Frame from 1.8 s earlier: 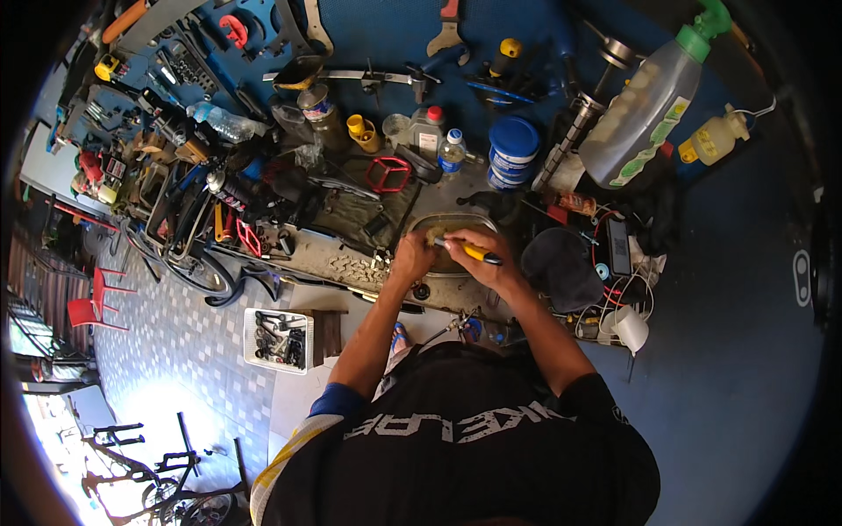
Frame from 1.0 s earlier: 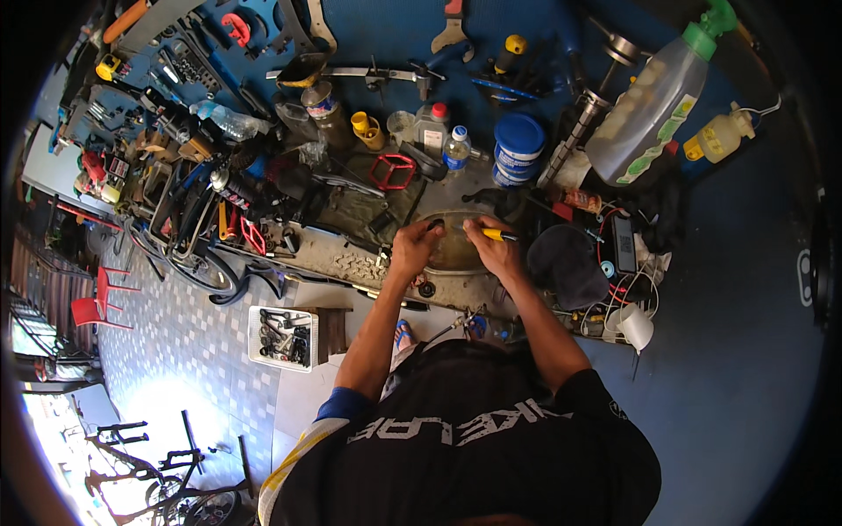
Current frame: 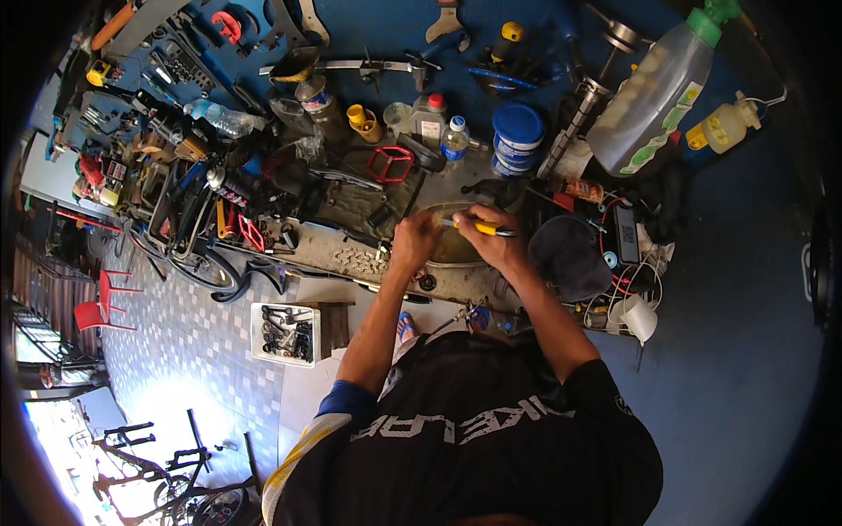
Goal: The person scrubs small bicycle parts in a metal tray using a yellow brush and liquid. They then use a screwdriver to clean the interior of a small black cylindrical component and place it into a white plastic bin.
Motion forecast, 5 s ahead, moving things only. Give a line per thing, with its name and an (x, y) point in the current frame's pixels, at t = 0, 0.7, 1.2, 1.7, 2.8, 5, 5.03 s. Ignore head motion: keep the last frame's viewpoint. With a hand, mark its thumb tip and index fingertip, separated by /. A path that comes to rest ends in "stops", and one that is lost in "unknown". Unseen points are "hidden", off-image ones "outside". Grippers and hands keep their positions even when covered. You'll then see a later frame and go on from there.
left hand: (441, 229)/(432, 226) (449, 225)/(440, 217) (440, 224)/(436, 217) (436, 218)/(437, 210) stops
right hand: (457, 218)/(470, 221) (457, 221)/(467, 220) (475, 223)/(486, 224) (486, 220)/(482, 226) (482, 238)/(487, 231) (467, 214)/(471, 220) (469, 213)/(471, 220)

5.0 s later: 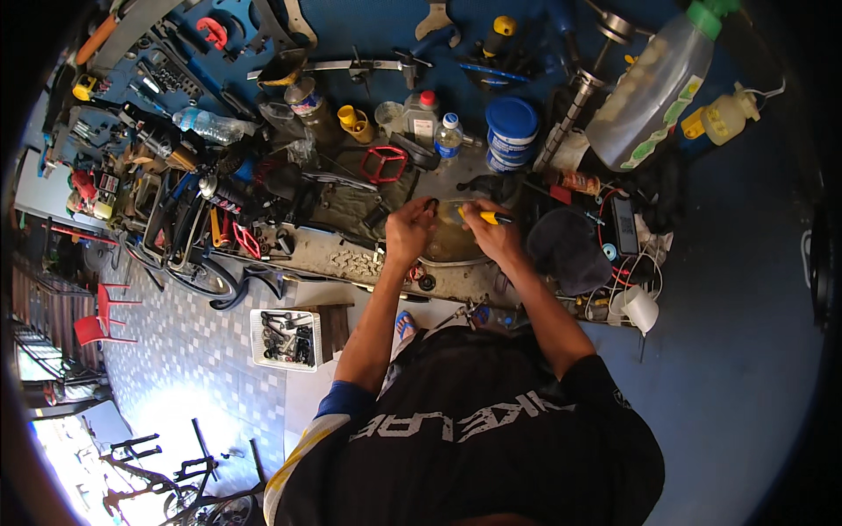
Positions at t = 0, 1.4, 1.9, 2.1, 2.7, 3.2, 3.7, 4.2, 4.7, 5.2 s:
yellow-handled brush: (484, 216) (482, 226) (473, 239) (473, 239) (473, 239) (480, 225) (490, 231) (482, 227) (482, 228) (491, 234)
black ring: (432, 206) (440, 223) (437, 220) (436, 219) (433, 216) (433, 216) (433, 216) (433, 216) (433, 216) hidden
left hand: (430, 213)/(429, 201) (432, 217)/(439, 216) (453, 236)/(459, 230) (454, 240)/(457, 237) (426, 225)/(425, 216) (437, 241)/(431, 231) (433, 223)/(439, 216) (430, 222)/(429, 212) (432, 225)/(439, 224) (436, 225)/(446, 212)
right hand: (465, 207)/(467, 214) (472, 223)/(475, 215) (503, 250)/(497, 231) (518, 269)/(517, 252) (495, 289)/(488, 273) (483, 254)/(473, 238) (483, 234)/(493, 220) (462, 225)/(459, 218) (463, 238)/(460, 226) (479, 237)/(484, 222)

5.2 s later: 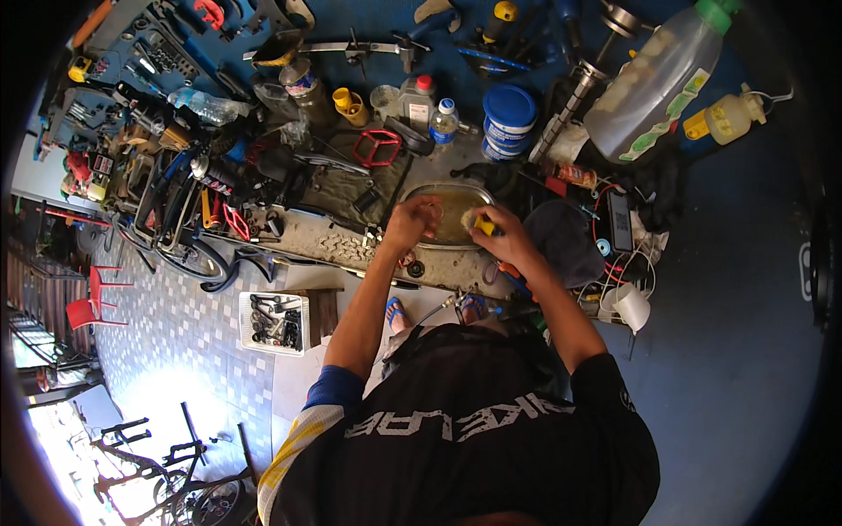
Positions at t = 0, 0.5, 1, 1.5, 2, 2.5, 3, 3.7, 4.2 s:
left hand: (427, 214)/(437, 201) (425, 208)/(433, 199) (426, 201)/(433, 195) (425, 196)/(432, 195) (431, 204)/(437, 202) (432, 205)/(440, 198) (421, 199)/(420, 194) (430, 211)/(428, 182) (449, 216)/(454, 195)
right hand: (470, 227)/(476, 213) (459, 206)/(460, 203) (456, 202)/(462, 202) (462, 215)/(462, 203) (478, 225)/(480, 214) (465, 199)/(468, 201) (459, 217)/(459, 207) (457, 214)/(456, 206) (481, 212)/(482, 205)

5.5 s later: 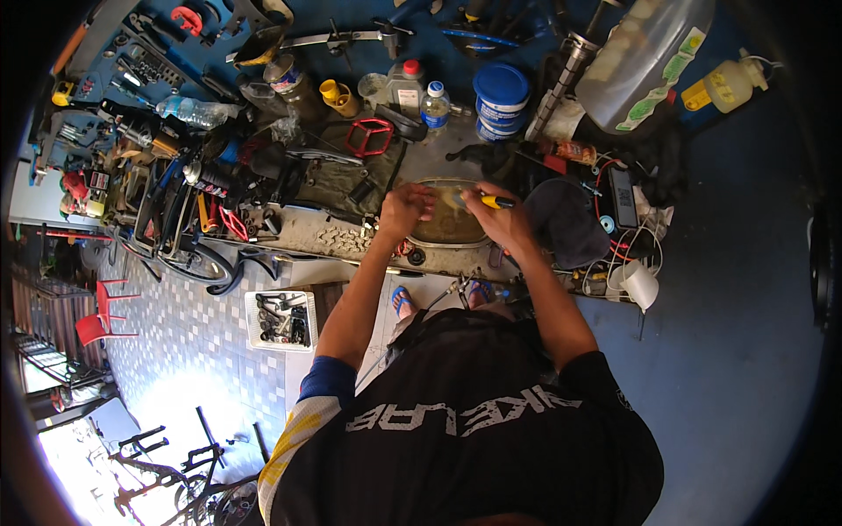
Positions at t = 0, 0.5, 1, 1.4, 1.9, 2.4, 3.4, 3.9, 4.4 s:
yellow-handled brush: (485, 200) (469, 219) (490, 205) (478, 199) (489, 201) (487, 214) (486, 211) stops
small red metal part: (404, 247) (404, 247) (404, 247) (404, 247) (404, 247) (402, 249) (386, 204) (433, 194) (435, 200)
left hand: (424, 200)/(429, 193) (420, 188)/(422, 182) (429, 197)/(432, 188) (431, 200)/(437, 190) (429, 204)/(428, 199) (403, 248)/(394, 237) (389, 205)/(389, 198) (440, 206)/(436, 197) (442, 207)/(438, 198)
right hand: (464, 199)/(468, 200) (450, 216)/(450, 206) (469, 204)/(470, 197) (457, 194)/(457, 192) (477, 194)/(479, 193) (476, 214)/(479, 208) (477, 214)/(480, 206) (468, 199)/(468, 195) (468, 201)/(470, 197)

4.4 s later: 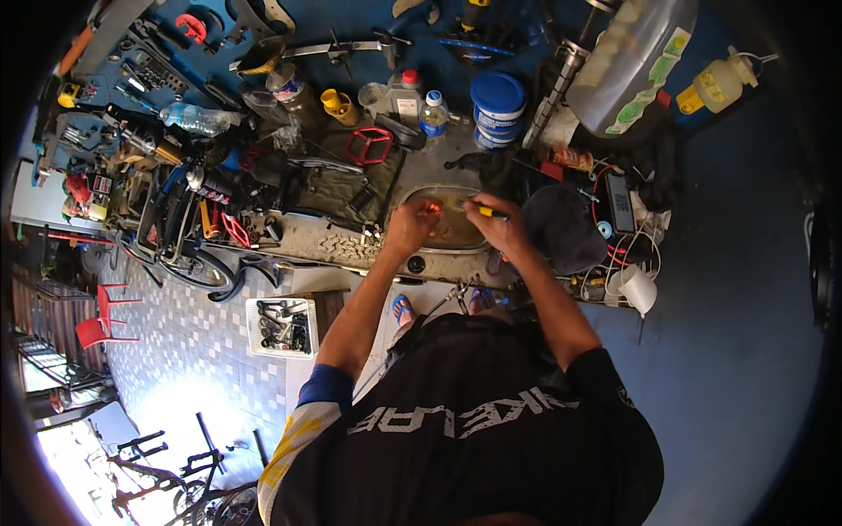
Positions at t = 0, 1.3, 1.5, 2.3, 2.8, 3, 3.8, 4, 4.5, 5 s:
black cylindrical part: hidden hidden hidden hidden hidden hidden hidden (397, 243) (381, 213) (416, 199)
left hand: (440, 213)/(435, 205) (433, 212)/(427, 211) (435, 210)/(432, 209) (433, 207)/(427, 214) (436, 212)/(432, 209) (440, 209)/(430, 203) (408, 216)/(408, 207) (396, 249)/(398, 239) (372, 216)/(377, 215) (401, 199)/(410, 200)
right hand: (465, 207)/(467, 203) (463, 197)/(473, 204) (466, 221)/(474, 213) (454, 195)/(463, 199) (468, 209)/(480, 209) (456, 199)/(463, 202) (467, 212)/(474, 208) (468, 218)/(475, 213) (471, 222)/(477, 215) (468, 200)/(473, 201)

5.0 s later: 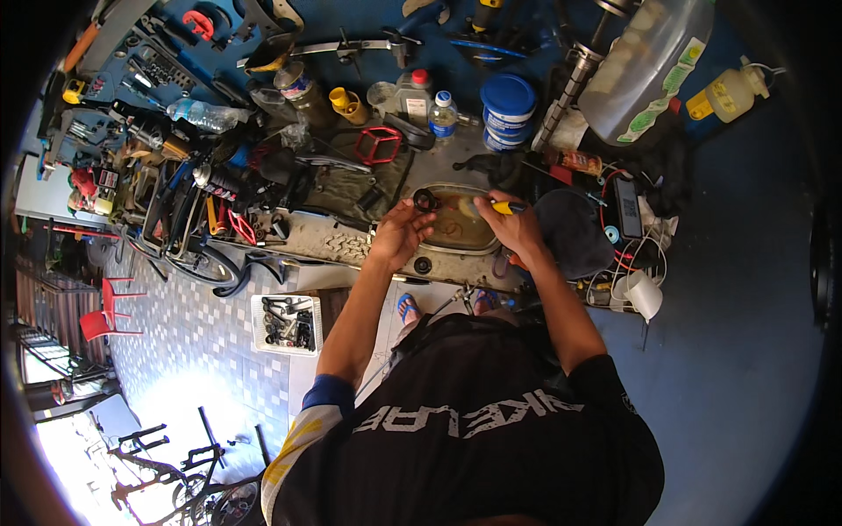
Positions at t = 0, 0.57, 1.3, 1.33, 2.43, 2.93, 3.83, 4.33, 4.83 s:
yellow-handled brush: (496, 206) (477, 213) (483, 217) (475, 216) (485, 218) (498, 205) (509, 208) (494, 225) (470, 218)
black cylindrical part: (425, 201) (427, 202) (432, 210) (431, 208) (433, 205) (433, 200) (464, 229) hidden hidden
round black cap with metal center: (422, 264) (422, 264) (422, 264) (422, 264) (422, 264) (422, 264) (422, 264) (411, 242) (431, 202)
left hand: (410, 200)/(419, 201) (416, 203)/(427, 201) (424, 206)/(434, 204) (423, 207)/(434, 205) (420, 200)/(432, 201) (425, 192)/(435, 194) (465, 224)/(451, 215) (416, 238)/(418, 233) (422, 202)/(431, 193)
right hand: (477, 203)/(482, 204) (453, 213)/(454, 205) (458, 213)/(458, 204) (456, 214)/(456, 207) (461, 219)/(461, 203) (478, 199)/(475, 203) (490, 200)/(493, 205) (478, 223)/(487, 217) (451, 210)/(454, 211)

